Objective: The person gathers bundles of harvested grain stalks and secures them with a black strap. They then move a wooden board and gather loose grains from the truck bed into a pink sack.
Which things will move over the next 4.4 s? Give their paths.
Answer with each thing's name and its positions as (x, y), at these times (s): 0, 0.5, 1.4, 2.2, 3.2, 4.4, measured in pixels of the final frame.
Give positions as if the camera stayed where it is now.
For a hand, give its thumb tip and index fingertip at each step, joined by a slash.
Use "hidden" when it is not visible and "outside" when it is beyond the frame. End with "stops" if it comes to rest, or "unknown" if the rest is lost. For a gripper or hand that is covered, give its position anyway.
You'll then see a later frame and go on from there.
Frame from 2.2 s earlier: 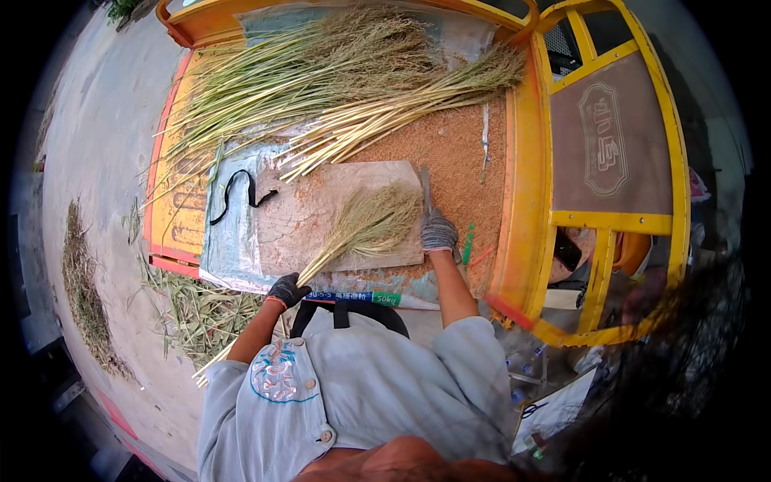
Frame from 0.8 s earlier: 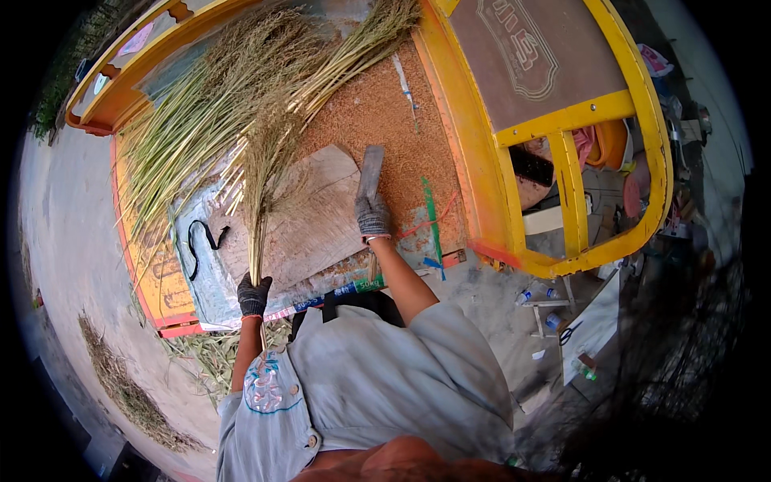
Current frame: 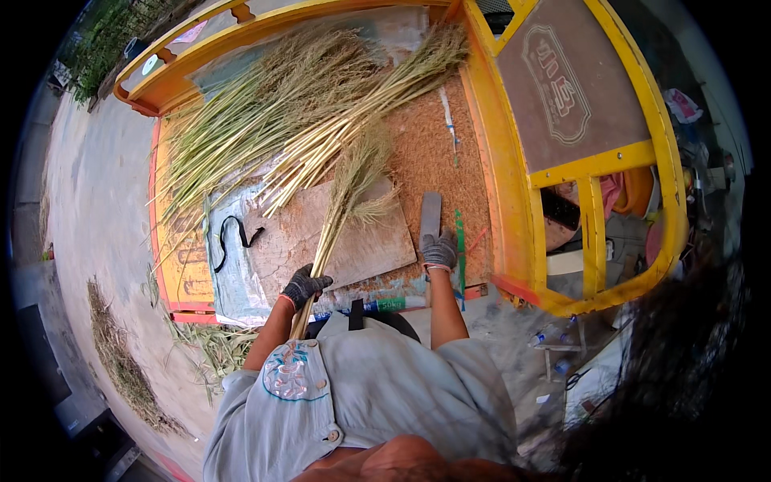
bundle of grain stalks: (334, 223) (351, 238) (352, 255) (356, 252) (356, 251) (343, 241)
broad metal knife: (430, 223) (432, 240) stops
left hand: (331, 281)/(324, 278) (330, 295)/(332, 286) (318, 298)/(322, 298) (338, 312)/(321, 298) (339, 312)/(332, 297) (335, 295)/(324, 287)
right hand: (431, 234)/(450, 232) (348, 242)/(345, 235) (342, 258)/(338, 254) (347, 256)/(343, 246) (363, 240)/(361, 233) (391, 226)/(385, 229)

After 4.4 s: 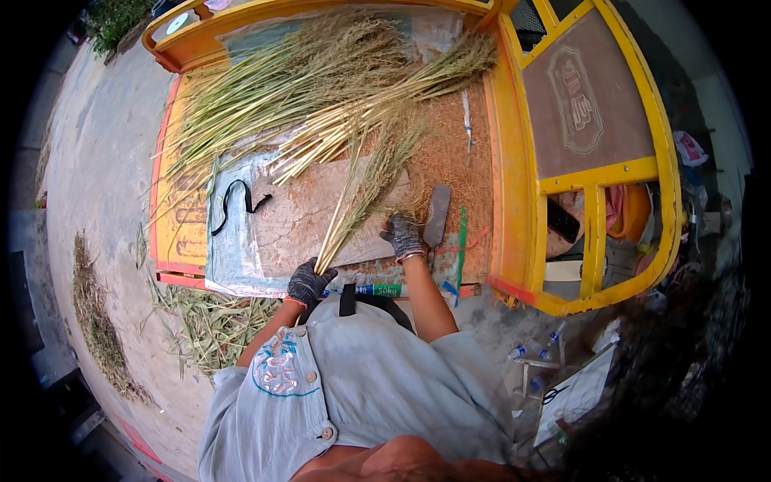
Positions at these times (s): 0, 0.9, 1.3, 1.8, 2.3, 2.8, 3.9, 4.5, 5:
bundle of grain stalks: (349, 219) (341, 241) (339, 248) (337, 248) (333, 249) (327, 254) (320, 245) (319, 246) (303, 232)
broad metal knife: (436, 223) (438, 216) (351, 247) (356, 248) (361, 260) (401, 208) (401, 191) (399, 200) (416, 220)
left hand: (334, 271)/(324, 263) (330, 283)/(317, 285) (322, 289)/(312, 288) (318, 285)/(310, 284) (316, 288)/(308, 286) (308, 296)/(302, 294) (286, 274)/(285, 271) (287, 273)/(286, 271) (290, 293)/(278, 287)
right hand: (397, 211)/(390, 214) (422, 227)/(428, 224) (363, 258)/(370, 249) (378, 256)/(385, 251) (373, 260)/(381, 257) (406, 222)/(416, 224) (403, 205)/(412, 211) (403, 215)/(411, 218) (405, 233)/(413, 236)

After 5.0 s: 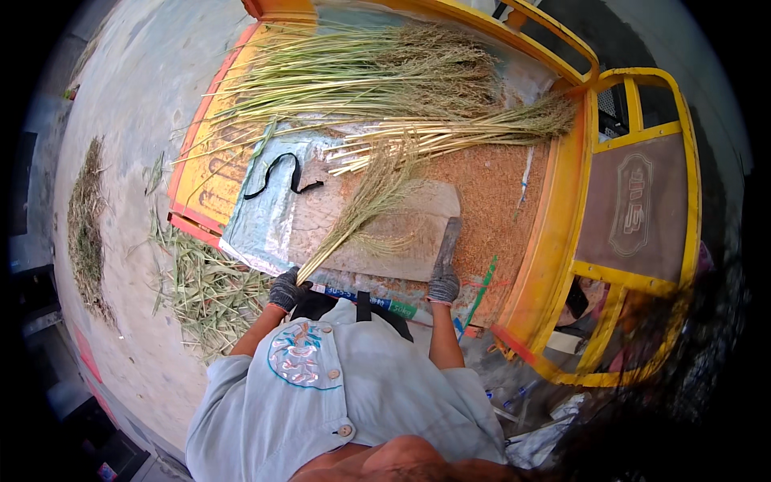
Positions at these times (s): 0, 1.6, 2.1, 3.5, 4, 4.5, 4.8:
bundle of grain stalks: (341, 229) (312, 220) (323, 202) (406, 215) (394, 247) (406, 253) (402, 254)
broad metal knife: (446, 251) (480, 257) (491, 268) stops
left hand: (310, 284)/(299, 274) (314, 296)/(297, 291) (324, 271)/(309, 265) (379, 288)/(369, 281) (351, 267)/(352, 253) (361, 268)/(362, 270) (370, 267)/(364, 272)
right hand: (437, 263)/(442, 267) (480, 269)/(483, 275) (479, 167)/(479, 180) (388, 220)/(386, 211) (422, 227)/(418, 225) (406, 250)/(405, 241) (395, 255)/(397, 238)

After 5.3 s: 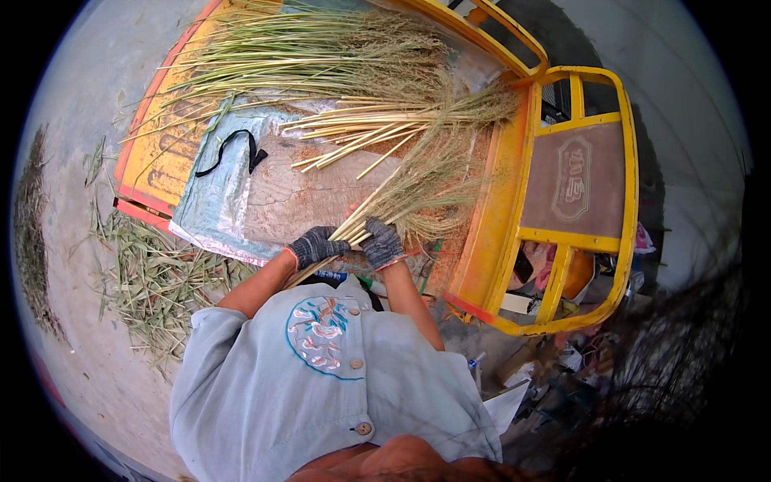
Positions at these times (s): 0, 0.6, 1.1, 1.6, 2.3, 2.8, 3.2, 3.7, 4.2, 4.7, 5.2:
bundle of grain stalks: (371, 217) (356, 223) (370, 225) (332, 234) (335, 231) (350, 256) (354, 251) (363, 251) (335, 210) (332, 211) (331, 222)
black strap: (245, 133) (245, 133) (245, 133) (245, 133) (245, 133) (245, 133) (245, 133) (302, 204) (307, 211) (313, 211) (328, 203)
left hand: (348, 248)/(345, 247) (338, 236)/(341, 233) (352, 248)/(345, 233) (324, 252)/(316, 238) (275, 169)/(270, 169) (300, 182)/(288, 173) (261, 155)/(257, 157) (351, 234)/(352, 224) (305, 243)/(300, 231) (307, 245)/(297, 230) (309, 245)/(303, 235)
right hand: (367, 217)/(364, 204) (363, 227)/(363, 219) (351, 232)/(350, 222) (353, 208)/(355, 213) (358, 205)/(358, 211) (373, 232)/(377, 236) (367, 228)/(372, 232) (373, 230)/(376, 235) (333, 212)/(349, 205) (363, 253)/(370, 249) (323, 168)/(337, 160)

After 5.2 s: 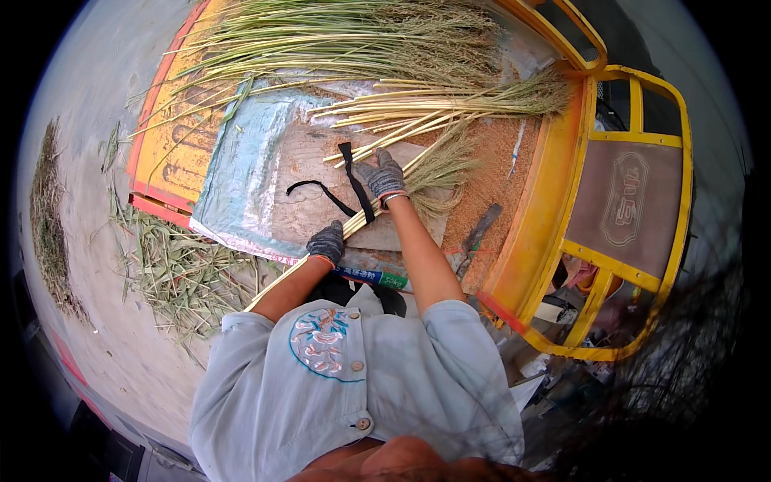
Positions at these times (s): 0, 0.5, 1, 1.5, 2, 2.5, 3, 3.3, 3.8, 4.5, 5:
bundle of grain stalks: (365, 217) (368, 216) (376, 206) (368, 200) (371, 191) (351, 190) stops
bundle of grain stalks: (440, 108) (440, 108) (440, 108) (440, 108) (440, 108) (434, 110) (446, 115) (465, 115) (474, 62) (417, 203) (418, 212)
left hand: (342, 242)/(335, 231) (346, 240)/(341, 234) (341, 243)/(335, 231) (324, 208)/(324, 200) (325, 200)/(326, 188) (320, 208)/(329, 188) (324, 214)/(331, 188) (327, 210)/(333, 185) (329, 202)/(335, 181) (351, 279)/(349, 259) (365, 267)/(365, 237)
right hand: (358, 164)/(374, 152) (314, 197)/(315, 190) (382, 239)/(377, 245) (378, 224)/(394, 214) (425, 167)/(426, 169) (442, 98)/(442, 113) (464, 105)/(461, 106) (493, 106)/(489, 104) (535, 60)/(537, 58) (414, 187)/(419, 188) (364, 248)/(371, 240)

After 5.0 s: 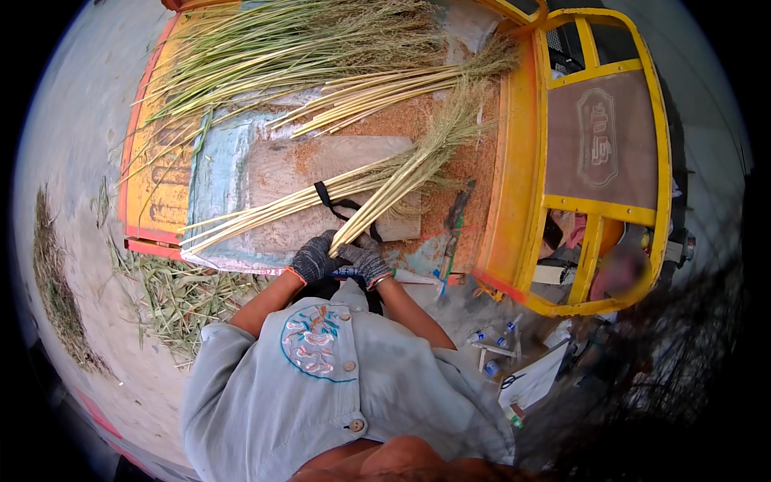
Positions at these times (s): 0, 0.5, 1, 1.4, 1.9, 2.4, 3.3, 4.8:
bundle of grain stalks: (385, 199) (314, 142) (328, 149) (325, 204) (335, 195) stops
bundle of grain stalks: (398, 89) (398, 89) (398, 89) (398, 89) (398, 89) (398, 89) (413, 100) (400, 69)
black strap: (331, 201) (334, 207) (323, 192) (325, 177) stops
left hand: (342, 262)/(338, 233) (292, 233)/(281, 213) (282, 242)/(272, 220) (297, 232)/(293, 214) (289, 217)/(287, 204) (277, 218)/(274, 199) (308, 226)/(288, 194) (329, 189)/(326, 182)
right hand: (340, 244)/(346, 235) (376, 232)/(382, 233) (334, 152)/(331, 151) (372, 221)/(372, 220) (355, 231)/(357, 230) (355, 234)/(361, 225) (435, 85)/(432, 93) (463, 44)/(462, 50)

